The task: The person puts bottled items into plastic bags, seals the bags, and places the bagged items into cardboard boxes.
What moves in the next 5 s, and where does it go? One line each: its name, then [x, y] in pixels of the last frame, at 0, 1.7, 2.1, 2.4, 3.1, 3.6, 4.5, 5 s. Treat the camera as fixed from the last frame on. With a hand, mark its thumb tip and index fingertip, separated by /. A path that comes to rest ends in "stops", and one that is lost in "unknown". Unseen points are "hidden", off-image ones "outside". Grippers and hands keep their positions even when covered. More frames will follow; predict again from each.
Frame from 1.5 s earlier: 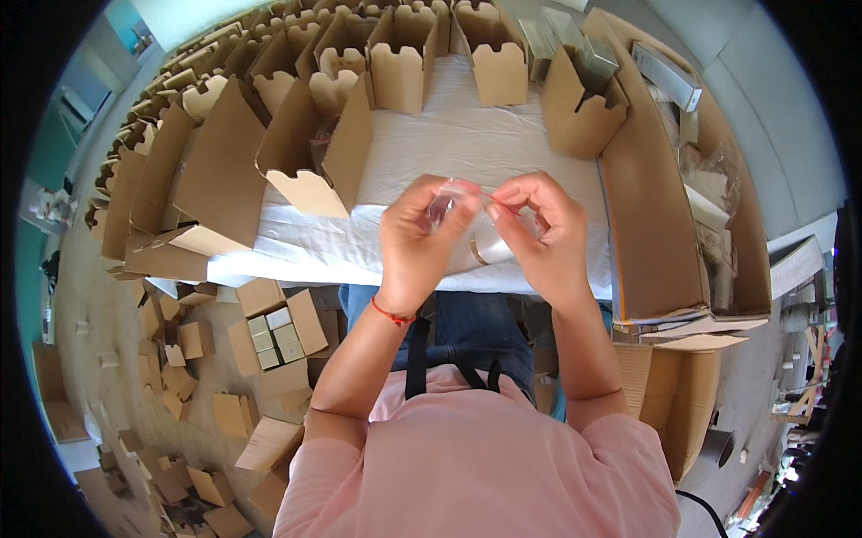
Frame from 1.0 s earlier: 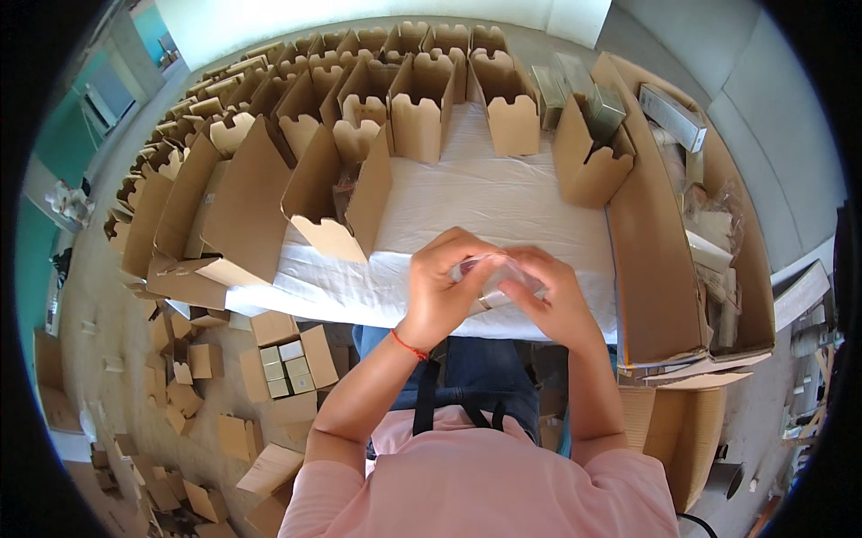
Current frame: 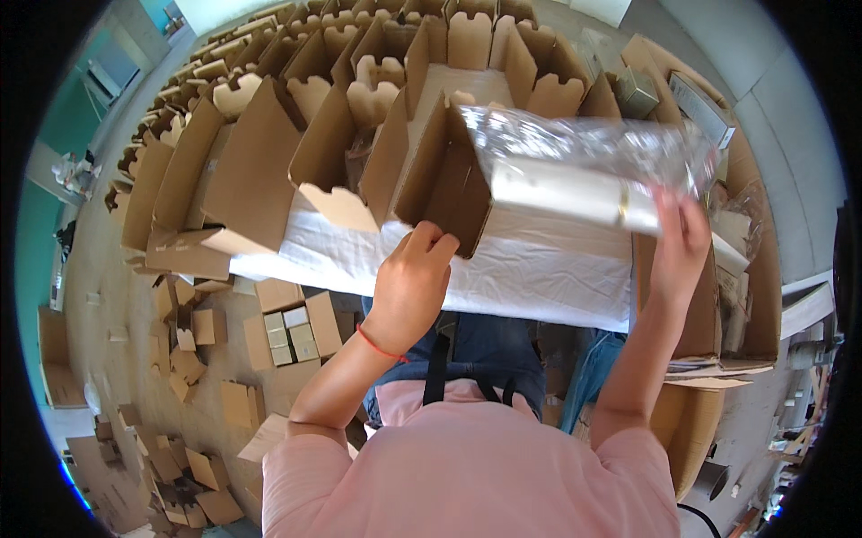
white bottle in clear zip bag: [586, 186] [343, 174] hidden hidden hidden hidden hidden hidden
small open cardboard box: [444, 182] [337, 168] [345, 166] stops
small open cardboard box: [545, 74] [545, 74] [545, 74] [545, 74] [535, 119] [508, 195] [500, 205] [511, 202]
white bottle with gold band: hidden hidden hidden hidden hidden [680, 130] [703, 130] [563, 260]
clear zip bag with red strip: hidden hidden hidden hidden hidden [679, 113] [703, 81] [549, 136]
left hand: [438, 258]/[451, 248] [293, 198]/[289, 189] [372, 231]/[379, 209] [480, 244]/[494, 231] [465, 242]/[476, 231] [462, 236]/[458, 213] [466, 246]/[463, 225] [405, 238]/[447, 188]
right hand: [660, 194]/[653, 185] [374, 188]/[388, 163] [436, 203]/[434, 173] [634, 86]/[635, 83] [538, 173]/[540, 169] [686, 116]/[688, 112] [701, 125]/[705, 132] [598, 293]/[575, 258]

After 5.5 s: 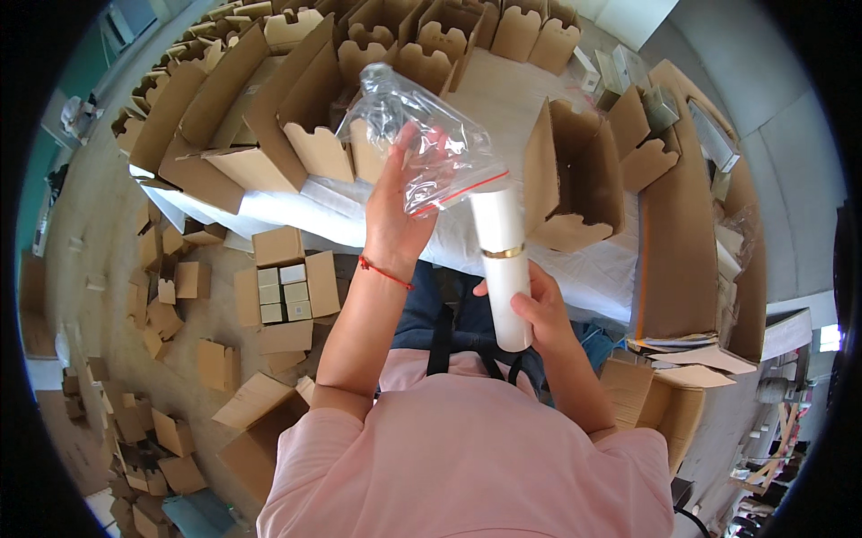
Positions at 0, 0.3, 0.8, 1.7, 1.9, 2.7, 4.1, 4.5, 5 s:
white bottle with gold band: [502, 264] [584, 240] [544, 236] [490, 185] [520, 228] [499, 226] [484, 239] [484, 236] [486, 231]
clear zip bag with red strip: [424, 141] [448, 149] [473, 159] [496, 187] [524, 230] [509, 230] [488, 220] [496, 219] [502, 216]
left hand: [395, 147]/[418, 129] [414, 154]/[437, 132] [487, 183]/[498, 157] [512, 209]/[538, 213] [513, 225]/[540, 243] [470, 236]/[480, 217] [472, 183]/[477, 179] stops
right hand: [510, 296]/[496, 260] [543, 250]/[577, 207] [502, 238]/[552, 196] [541, 245]/[570, 204] [574, 225]/[596, 185] [549, 210]/[545, 204] [513, 204]/[509, 198] [651, 228]/[617, 250] [791, 405]/[713, 446]

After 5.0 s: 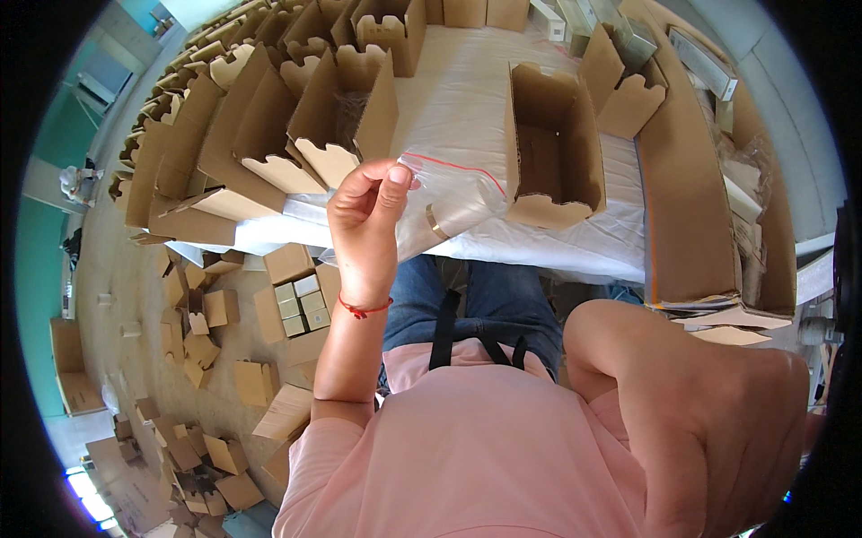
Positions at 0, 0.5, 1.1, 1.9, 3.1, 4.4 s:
left hand: [397, 173]/[407, 170] [394, 186]/[404, 184] [400, 179]/[407, 175] [402, 191]/[410, 188] [422, 200]/[419, 191] [426, 197]/[416, 181]

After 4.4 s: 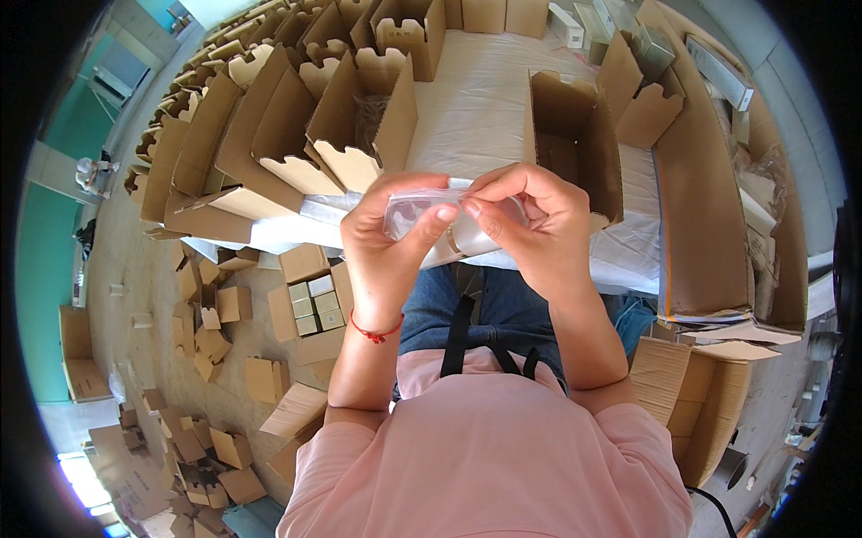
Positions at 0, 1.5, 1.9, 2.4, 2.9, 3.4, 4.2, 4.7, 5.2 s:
white bottle with gold band: [455, 239] [466, 233] [458, 228] [470, 237] [550, 274] [554, 145] [553, 194] [563, 162] [562, 153]
clear zip bag with red strip: [453, 222] [464, 217] [455, 212] [474, 220] [533, 270] [545, 141] [550, 201] [562, 166] [561, 155]
left hand: [446, 203]/[437, 186] [452, 194]/[453, 192] [443, 192]/[440, 188] [448, 202]/[447, 198] [485, 271]/[482, 248] [499, 230]/[505, 200] [507, 268]/[509, 240] [549, 209]/[530, 160] [540, 206]/[524, 160]
right hand: [472, 206]/[482, 203] [477, 198]/[492, 181] [484, 206]/[498, 195] [477, 213]/[484, 191] [529, 298]/[537, 257] [576, 172]/[580, 154] [573, 226]/[571, 212] [574, 220]/[574, 215] [567, 193]/[564, 163]

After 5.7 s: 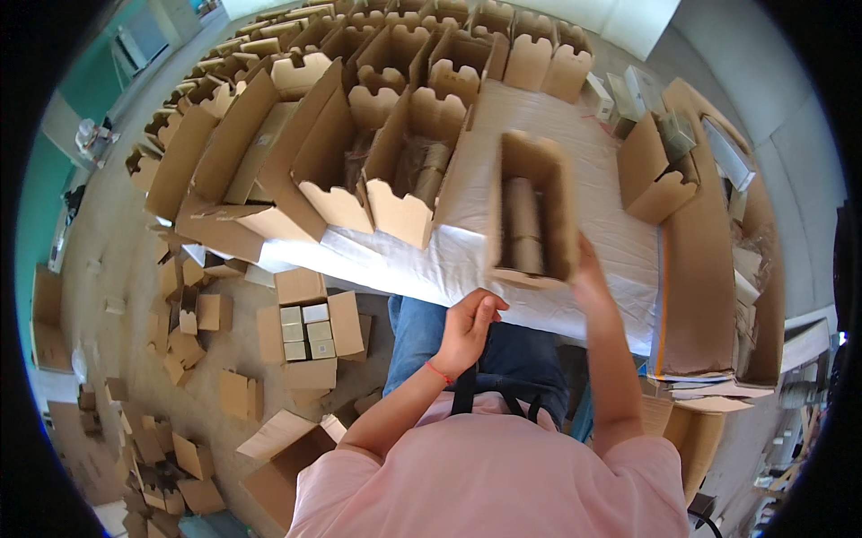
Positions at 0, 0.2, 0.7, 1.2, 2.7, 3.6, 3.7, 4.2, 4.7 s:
small open cardboard box: [532, 211] [456, 189] [474, 175] stops
white bottle with gold band: [523, 226] [464, 211] [475, 199] stops
clear zip bag with red strip: [521, 229] [457, 210] [467, 197] stops
small open cardboard box: [656, 171] [656, 171] [656, 171] [656, 171] [560, 195] [570, 187] stops
olive-green product carton: [675, 137] [675, 137] [675, 137] [665, 128] [752, 254] stops
white bottle in clear zip bag: hidden hidden [708, 163] [708, 163] [708, 163] [702, 157] [716, 136] [608, 286] [546, 297]
left hand: [492, 299]/[503, 309] [483, 296]/[496, 290] [508, 264]/[492, 220] [509, 255]/[501, 220] [517, 200]/[515, 160] [537, 222]/[548, 198] [550, 230]/[557, 206] [587, 276]/[582, 223] [533, 271]/[550, 246]
right hand: [564, 233]/[554, 219] [492, 212]/[489, 201] [573, 200]/[580, 185] [661, 122]/[684, 120] [764, 252]/[771, 251] [707, 162]/[706, 169] [732, 155]/[725, 154] [682, 311]/[648, 300] [596, 324]/[568, 312]

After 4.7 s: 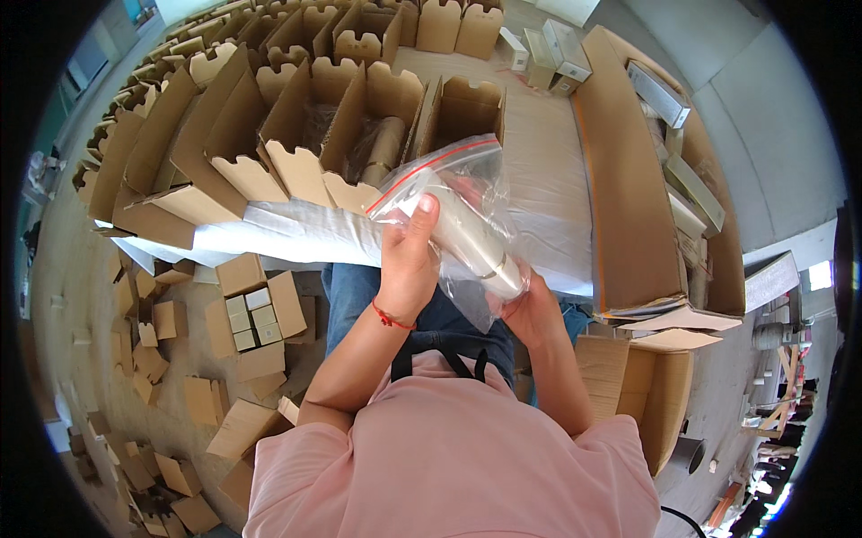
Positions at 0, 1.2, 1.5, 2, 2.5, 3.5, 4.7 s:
small open cardboard box: [462, 124] [464, 135] [468, 151] [469, 139] [469, 133] [447, 156] [466, 165]
white bottle in clear zip bag: [461, 235] [559, 152] [452, 126] [455, 134] [457, 141] [432, 163] [435, 165]
small open cardboard box: [368, 34] [368, 34] [368, 34] [368, 34] [368, 34] [368, 34] [556, 130]
left hand: [428, 198]/[451, 178] [442, 174]/[446, 149] [460, 194]/[461, 176] [447, 196]/[446, 192] [455, 203]/[455, 198] [497, 271]/[523, 242] [480, 250]/[488, 215]
right hand: [523, 263]/[494, 255] [611, 150]/[630, 120] [467, 138]/[474, 117] [435, 189]/[438, 174] [454, 197]/[455, 184] [487, 139]/[483, 131] [577, 174]/[583, 172]

